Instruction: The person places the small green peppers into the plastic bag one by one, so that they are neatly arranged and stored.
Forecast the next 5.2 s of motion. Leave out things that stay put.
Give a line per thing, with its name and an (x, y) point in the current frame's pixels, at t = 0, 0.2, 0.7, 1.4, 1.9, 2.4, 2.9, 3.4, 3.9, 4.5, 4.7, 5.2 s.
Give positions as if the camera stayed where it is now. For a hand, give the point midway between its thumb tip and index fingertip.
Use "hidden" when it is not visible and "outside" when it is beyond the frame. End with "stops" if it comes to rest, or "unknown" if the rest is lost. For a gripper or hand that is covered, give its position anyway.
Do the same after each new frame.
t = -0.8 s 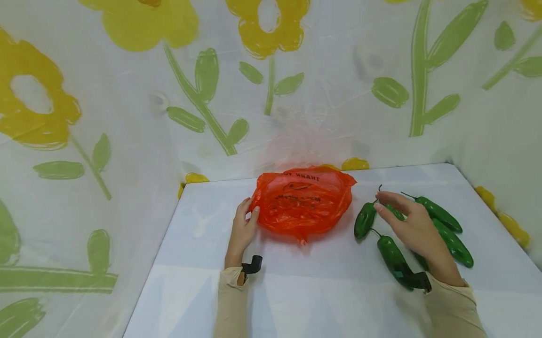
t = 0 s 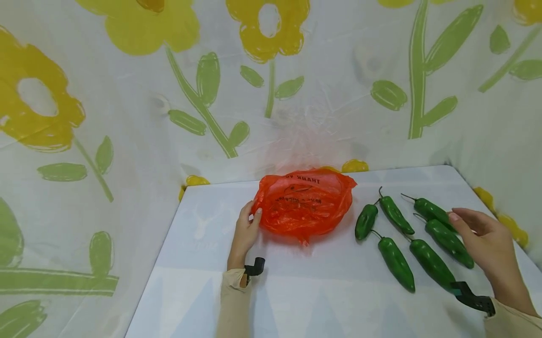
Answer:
green pepper: (449, 242) (449, 242) (449, 242) (447, 241) (446, 242) (446, 243) (447, 243) (445, 240) (442, 237) (431, 234) (427, 232) (412, 226)
right hand: (452, 212) (464, 217) (467, 233) (460, 248) (456, 250) (454, 252) (457, 245) (454, 244) (452, 237) (442, 233) (436, 232) (418, 229)

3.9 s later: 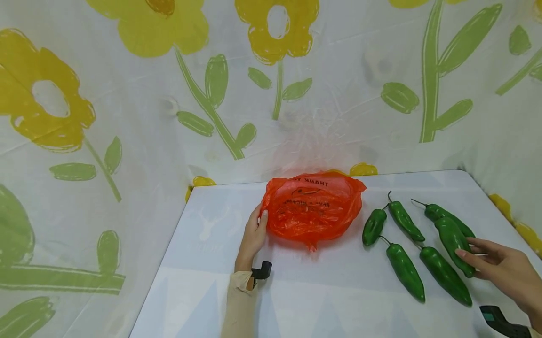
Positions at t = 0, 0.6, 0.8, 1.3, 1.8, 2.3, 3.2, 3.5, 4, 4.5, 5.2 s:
green pepper: (456, 245) (444, 242) (439, 240) (424, 234) (410, 228) (401, 226) (386, 222) (382, 221) (374, 220) (368, 220) (354, 218)
right hand: (465, 245) (455, 241) (449, 240) (430, 236) (419, 230) (407, 227) (391, 222) (387, 221) (378, 219) (371, 218) (357, 215)

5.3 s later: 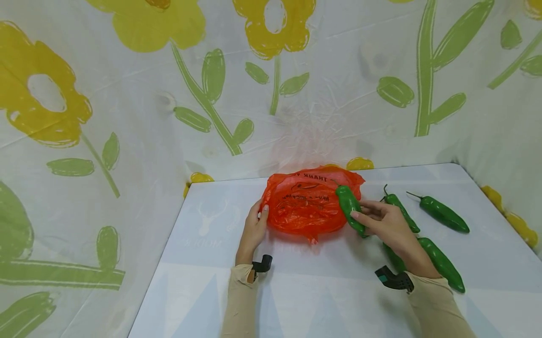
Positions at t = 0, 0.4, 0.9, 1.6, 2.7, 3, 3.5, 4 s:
green pepper: (351, 209) (343, 208) (335, 206) (323, 203) (310, 202) (306, 202) (302, 202) (298, 203)
right hand: (353, 207) (346, 206) (338, 204) (324, 202) (311, 201) (308, 201) (301, 200) (297, 201)

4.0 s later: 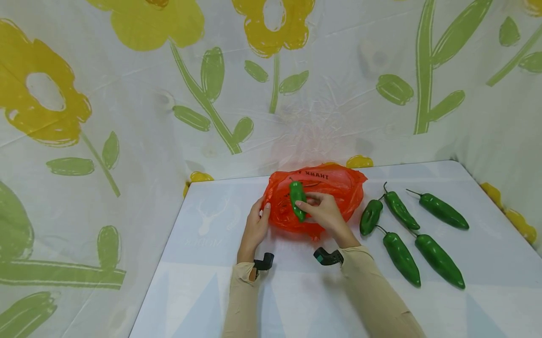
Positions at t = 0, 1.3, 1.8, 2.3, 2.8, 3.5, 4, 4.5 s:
green pepper: (298, 201) (290, 199) (287, 198) (286, 199) (286, 199) stops
right hand: (298, 199) (289, 198) (287, 197) (287, 197) (287, 197) (285, 199) stops

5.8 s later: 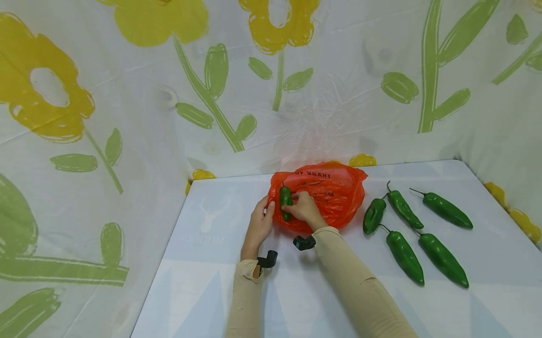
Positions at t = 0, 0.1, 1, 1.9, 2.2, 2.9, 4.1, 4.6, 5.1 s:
right hand: (285, 204) (285, 205) (284, 207) (289, 195) (289, 188) (321, 182) (423, 209) (442, 228) (443, 237)

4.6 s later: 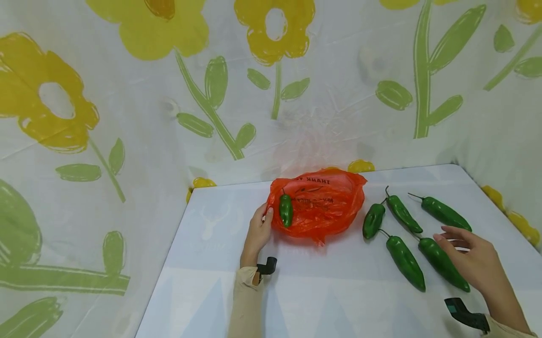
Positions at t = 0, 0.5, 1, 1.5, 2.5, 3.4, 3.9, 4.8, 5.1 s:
green pepper: (443, 264) (443, 264) (443, 264) (442, 263) (441, 264) (438, 262) (435, 260) (421, 254) (416, 253)
right hand: (441, 231) (442, 241) (443, 250) (443, 256) (443, 259) (442, 253) (441, 250) (426, 243) (421, 242)

